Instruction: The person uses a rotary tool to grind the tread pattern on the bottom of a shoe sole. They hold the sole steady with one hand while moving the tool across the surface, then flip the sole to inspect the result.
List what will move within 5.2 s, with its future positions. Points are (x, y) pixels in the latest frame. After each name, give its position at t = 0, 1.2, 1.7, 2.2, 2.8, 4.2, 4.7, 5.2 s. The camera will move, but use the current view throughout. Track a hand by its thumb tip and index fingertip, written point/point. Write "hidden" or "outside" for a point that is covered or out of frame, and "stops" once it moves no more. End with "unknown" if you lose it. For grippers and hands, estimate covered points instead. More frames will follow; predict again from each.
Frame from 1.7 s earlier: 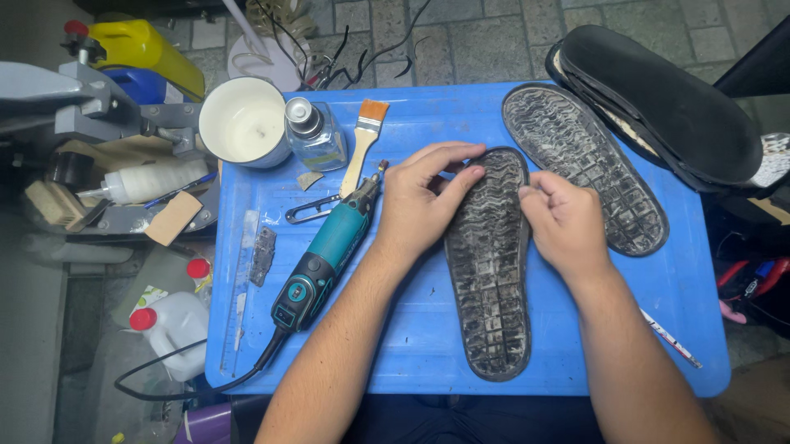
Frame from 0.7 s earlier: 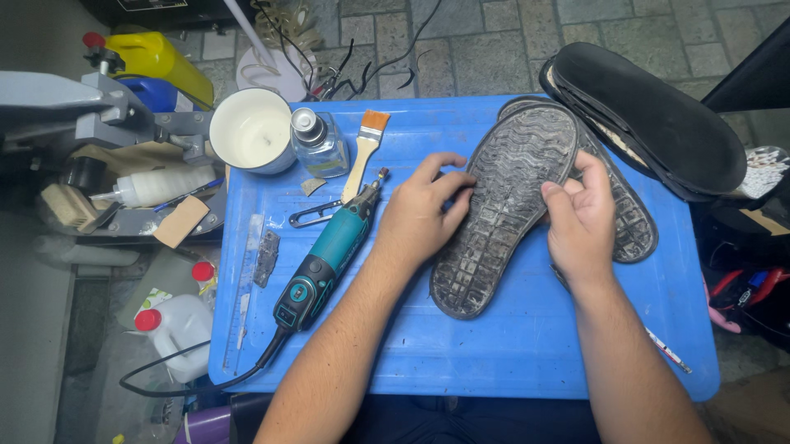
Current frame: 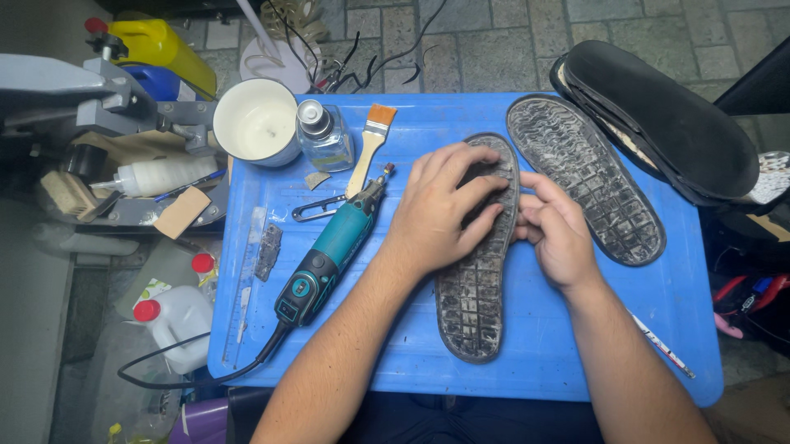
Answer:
black rubber shoe sole: (476, 250) (492, 227) (496, 225) (506, 207) (529, 193) (501, 239) (493, 291) (502, 287)
left hand: (495, 212)/(496, 186) (463, 209)/(464, 193) (493, 208)/(484, 197) (453, 165)/(449, 162) (488, 213)/(487, 199) (465, 168)/(452, 150) (477, 189)/(450, 191) (468, 204)/(489, 171)
right hand: (533, 207)/(508, 177) (534, 201)/(526, 164) (528, 199)/(526, 160) (553, 191)/(549, 155) (577, 184)/(585, 143) (536, 214)/(538, 179) (506, 212)/(503, 194) (526, 192)/(528, 199)

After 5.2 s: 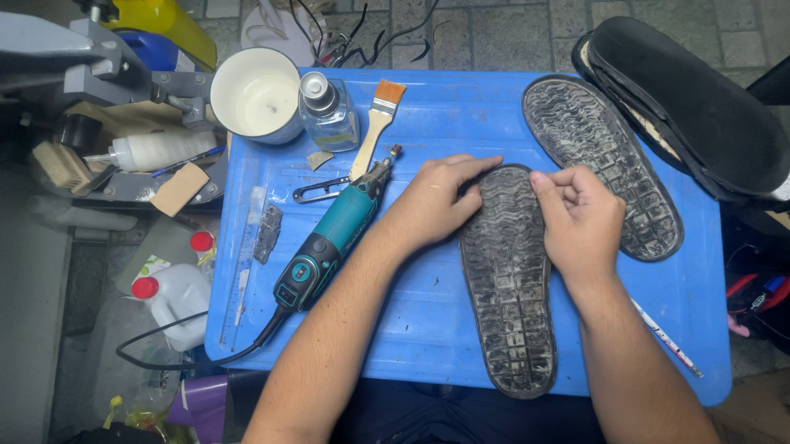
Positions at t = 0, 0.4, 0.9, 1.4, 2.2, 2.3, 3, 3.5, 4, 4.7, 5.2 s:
black rubber shoe sole: (509, 277) (485, 270) (490, 191) (483, 205) (490, 238) (486, 235) (535, 265) (473, 218) (581, 220) (644, 207) (479, 231)
left hand: (476, 190)/(500, 156) (480, 158)/(463, 160) (443, 137)/(504, 117) (454, 132)/(506, 137) (469, 223)/(469, 182) (469, 265)/(431, 251) (521, 357)/(505, 306) (461, 345)/(459, 294) (385, 231)/(417, 190) (364, 177)/(434, 131) (387, 149)/(441, 136)
right hand: (538, 179)/(540, 186) (510, 208)/(505, 175) (520, 188)/(518, 187) (506, 278)/(515, 229) (495, 334)/(518, 291) (499, 327)/(522, 285) (553, 389)/(560, 340) (532, 323)/(528, 264) (571, 300)/(567, 233) (530, 311)/(557, 244) (518, 332)/(500, 265)

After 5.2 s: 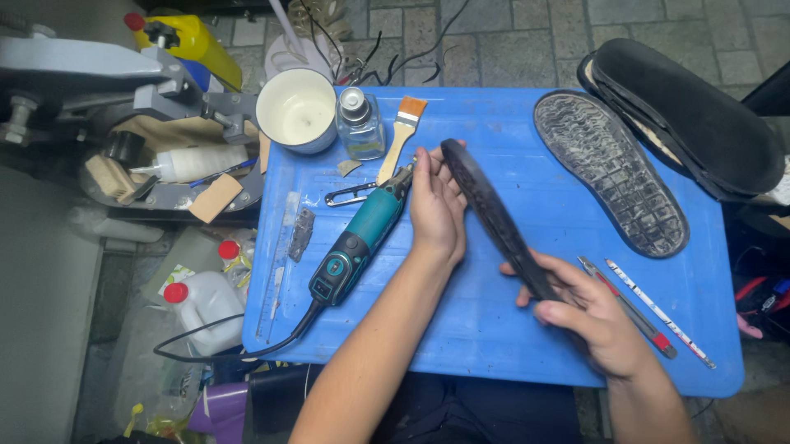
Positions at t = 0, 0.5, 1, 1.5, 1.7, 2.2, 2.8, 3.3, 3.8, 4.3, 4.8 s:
black rubber shoe sole: (496, 222) (518, 223) (551, 166) (493, 163) (493, 163) (493, 163) (493, 163) (533, 133) (546, 132) stops
black rubber shoe sole: (610, 170) (610, 170) (610, 170) (596, 161) (605, 165) (427, 233) (478, 235) (490, 241) (468, 245) stops
teal corded rotary tool: (357, 241) (357, 241) (357, 241) (357, 241) (357, 241) (357, 241) (357, 241) (357, 241) (380, 232) (547, 233) (577, 226)
utility knife and white pencil: (644, 311) (644, 311) (644, 311) (644, 311) (644, 311) (644, 311) (621, 227) (658, 230) stops
left hand: (415, 146)/(462, 139) (429, 212)/(454, 188) (471, 231)/(465, 249) (439, 275)/(443, 261) (446, 279)/(456, 274) (439, 249)/(431, 211) (459, 246)/(453, 214) (461, 266)/(436, 225) (402, 245)/(368, 220) (550, 287)/(519, 219) (552, 307)/(537, 255)
right hand: (534, 311)/(515, 254) (525, 292)/(597, 222) (533, 238)/(568, 183) (589, 221)/(644, 172) (596, 219)/(671, 170) (536, 289)/(552, 233) (616, 252)/(618, 223) (527, 193)/(553, 150) (535, 210)/(531, 203) (573, 192)/(531, 176) (617, 179)/(563, 177)

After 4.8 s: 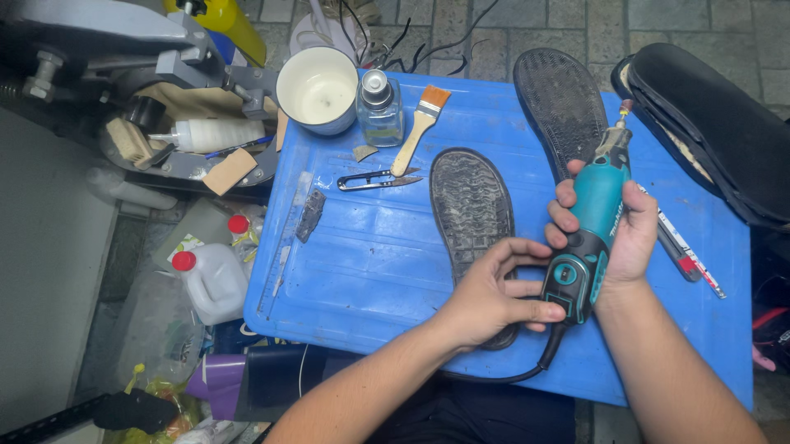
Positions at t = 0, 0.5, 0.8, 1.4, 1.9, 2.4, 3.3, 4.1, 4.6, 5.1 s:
black rubber shoe sole: (475, 234) (475, 234) (478, 246) (475, 248) (476, 234) (470, 235) (448, 200) (439, 172) (431, 174) (425, 176)
teal corded rotary tool: (589, 228) (592, 223) (595, 222) (591, 222) (570, 232) (564, 228) (558, 251) (541, 276) (535, 285) (524, 257)
left hand: (554, 311)/(544, 256) (564, 308)/(553, 240) (496, 235)/(486, 202) (478, 215)/(449, 169) (453, 195)/(430, 176) (443, 252)/(388, 183) (481, 206)/(439, 129) (457, 228)/(445, 129) stops
right hand: (636, 182)/(579, 176) (642, 176)/(584, 170) (641, 177)/(591, 169) (628, 179)/(582, 163) (584, 196)/(570, 165) (560, 197)/(567, 172) (536, 231)/(544, 185) (523, 254)/(520, 203) (516, 257)/(510, 210) (507, 230)/(502, 181)

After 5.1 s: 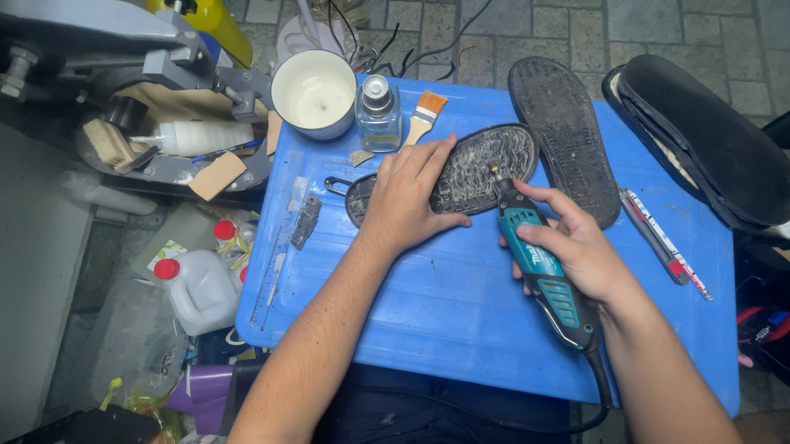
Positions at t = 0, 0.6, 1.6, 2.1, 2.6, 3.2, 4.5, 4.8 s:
black rubber shoe sole: (446, 179) (448, 181) (458, 196) (465, 200) stops
teal corded rotary tool: (541, 259) (540, 252) (551, 264) (527, 268) (548, 255) (542, 253) (527, 259) (531, 259)
left hand: (466, 228)/(453, 135) (469, 233)/(458, 138) (485, 247)/(459, 155) (496, 250)/(462, 140) (496, 251)/(464, 151) (494, 248)/(460, 158) stops
right hand: (520, 233)/(513, 184) (521, 227)/(513, 179) (531, 243)/(527, 191) (503, 245)/(499, 192) (519, 231)/(518, 181) (516, 227)/(511, 179) stops

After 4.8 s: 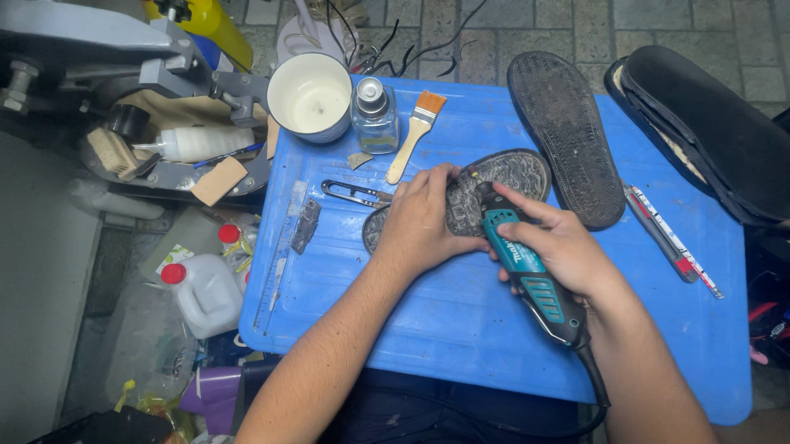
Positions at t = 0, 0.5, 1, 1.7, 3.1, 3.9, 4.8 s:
teal corded rotary tool: (523, 261) (545, 259) (540, 260) (519, 269) (521, 263) (526, 261) (510, 271)
left hand: (487, 249)/(454, 166) (474, 261)/(447, 162) (465, 255)/(450, 169) stops
right hand: (506, 227)/(498, 182) (525, 228)/(517, 180) (521, 231)/(518, 181) (499, 244)/(493, 191) (506, 234)/(505, 182) (503, 237)/(502, 186) (492, 244)/(489, 190)

